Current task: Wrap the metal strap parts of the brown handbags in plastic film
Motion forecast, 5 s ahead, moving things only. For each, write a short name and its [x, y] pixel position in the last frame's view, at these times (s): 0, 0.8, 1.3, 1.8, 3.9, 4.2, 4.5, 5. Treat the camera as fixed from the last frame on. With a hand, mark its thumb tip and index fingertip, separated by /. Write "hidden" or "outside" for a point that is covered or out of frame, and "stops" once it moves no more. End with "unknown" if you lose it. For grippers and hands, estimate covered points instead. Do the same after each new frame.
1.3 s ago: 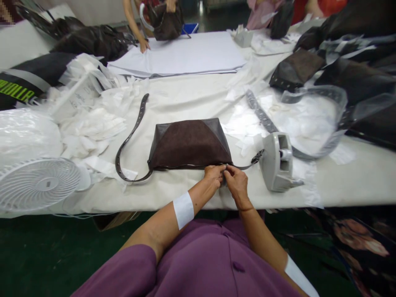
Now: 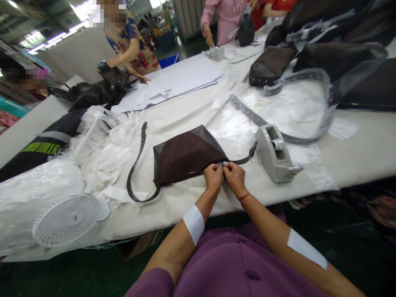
strip of clear tape: hidden hidden hidden hidden hidden [305, 167] [299, 170] [277, 198]
left hand: [220, 169]/[222, 169] [221, 175]/[228, 170] [211, 186]/[214, 186] [225, 168]/[222, 173] [222, 172]/[225, 176] [222, 172]/[225, 175] [222, 171]/[225, 175] [220, 171]/[221, 173]

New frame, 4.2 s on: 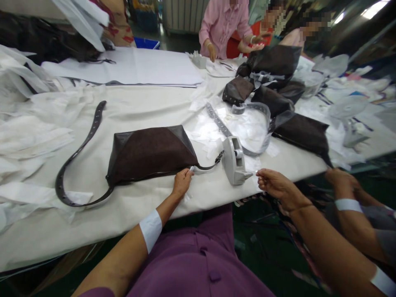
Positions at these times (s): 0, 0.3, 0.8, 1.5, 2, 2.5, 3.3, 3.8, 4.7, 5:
small plastic film piece: [192, 171] [191, 171] [191, 170] [188, 177] [187, 176] [190, 177] [192, 186] [189, 183] [192, 196] [202, 187]
strip of clear tape: [254, 173] [250, 175] [234, 198] [188, 176] [187, 175] [189, 176] [193, 181] [192, 181] [190, 181] [189, 184]
left hand: [191, 172]/[193, 176] [192, 172]/[193, 176] [189, 172]/[190, 174] [186, 178]/[190, 180] [187, 180]/[187, 173] [188, 178]/[189, 176] [192, 182]/[190, 180] [191, 180]/[189, 179] [194, 183]/[187, 181] [186, 185]/[189, 177]
right hand: [256, 175]/[258, 177] [251, 179]/[253, 182] [229, 195]/[231, 197] [188, 176]/[190, 180] [189, 175]/[190, 179] [194, 176]/[192, 175] [197, 181]/[200, 180] [204, 179]/[206, 180] [191, 178]/[192, 180] [195, 177]/[195, 178]

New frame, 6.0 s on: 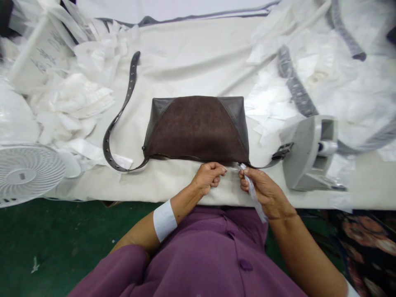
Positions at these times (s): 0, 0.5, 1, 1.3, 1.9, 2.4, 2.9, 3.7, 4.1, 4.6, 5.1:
small plastic film piece: [252, 188] [245, 172] [248, 176] [247, 178] [247, 180] [246, 182] [242, 209] [242, 186] [243, 185] [245, 192] [245, 199]
strip of clear tape: [231, 170] [233, 172] hidden hidden hidden hidden [233, 187] [236, 186] [242, 184] hidden hidden
left hand: [228, 170]/[225, 172] [230, 172]/[223, 175] [252, 173]/[250, 176] [253, 172]/[253, 175] [249, 171]/[252, 170] [282, 176]/[289, 175] [234, 187]/[239, 185] [236, 186]/[231, 188] [242, 188]/[239, 191] [240, 190]/[247, 188] [233, 191]/[246, 181]
right hand: [242, 172]/[243, 174] [243, 173]/[245, 179] [247, 178]/[244, 183] [246, 180]/[243, 185] [242, 181]/[239, 182] [243, 183]/[245, 187] [240, 188]/[247, 191] [243, 185]/[243, 190] [246, 189]/[244, 190] [246, 192]/[245, 194] [241, 197]/[240, 192]

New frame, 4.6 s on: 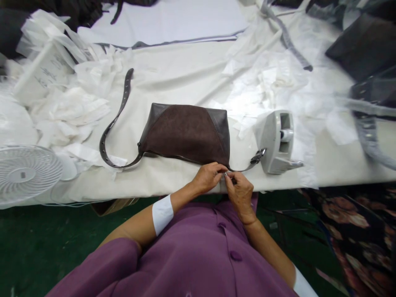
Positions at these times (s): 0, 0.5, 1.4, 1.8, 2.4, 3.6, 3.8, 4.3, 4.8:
brown suede handbag with studded strap: [187, 134] [186, 134] [194, 141] [182, 119] [167, 78] [183, 86] [189, 87] [195, 78] [196, 80]
small plastic film piece: [226, 176] [226, 182] [218, 194] [219, 156] [182, 72] hidden hidden hidden hidden
left hand: [222, 175]/[228, 173] [216, 176]/[227, 167] [138, 160]/[143, 156] [110, 111]/[103, 113] [91, 110]/[86, 112] [226, 230]/[228, 203] [234, 231]/[229, 213] [227, 226]/[235, 214] [262, 222]/[270, 223]
right hand: [227, 176]/[227, 178] [224, 181]/[224, 178] [218, 168]/[219, 175] [226, 140]/[223, 152] [191, 79]/[192, 81] [242, 220]/[228, 231] [287, 204]/[284, 193] [300, 162]/[303, 152] [306, 154]/[299, 153]

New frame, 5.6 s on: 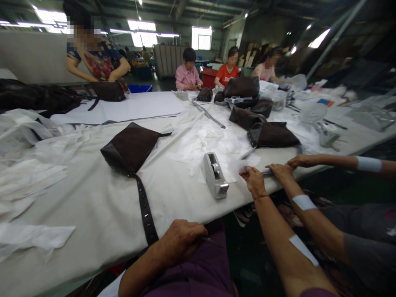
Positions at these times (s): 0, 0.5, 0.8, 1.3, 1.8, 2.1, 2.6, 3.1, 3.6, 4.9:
brown suede handbag with studded strap: [129, 149] [129, 149] [128, 149] [136, 156] [135, 157] [143, 156] [143, 154] stops
long plastic film sleeve: [239, 171] [239, 169] [250, 177] [317, 220] [338, 257] [361, 267] [320, 245] [297, 232] [296, 232] [267, 213]
left hand: [201, 240]/[205, 241] [199, 239]/[203, 240] [237, 201]/[244, 195] [266, 222]/[271, 206] [281, 259]/[281, 252] [275, 247]/[272, 245] unknown
right hand: [246, 167]/[247, 168] [252, 168]/[252, 166] [260, 175]/[259, 170] [303, 208]/[307, 193] [290, 225]/[295, 211] [297, 218]/[287, 208] [265, 235]/[283, 222] [282, 225]/[280, 225] [289, 218]/[293, 224] outside/[297, 286]

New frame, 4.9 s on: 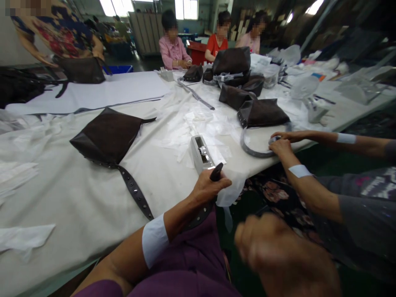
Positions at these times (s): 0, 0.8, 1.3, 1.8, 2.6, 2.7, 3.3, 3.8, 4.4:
long plastic film sleeve: [230, 191] [232, 186] [227, 188] [225, 186] [221, 182] [221, 182] [227, 186] [232, 188] [234, 185]
left hand: [231, 182]/[225, 183] [230, 187]/[226, 178] [226, 180]/[224, 181] [226, 179]/[223, 180] [215, 175]/[214, 172] [214, 175]/[214, 170] [221, 174]/[224, 173] [223, 176]/[226, 172] [228, 181]/[228, 178]
right hand: [264, 295]/[268, 265] [230, 184]/[233, 187] [230, 181]/[232, 184] unknown

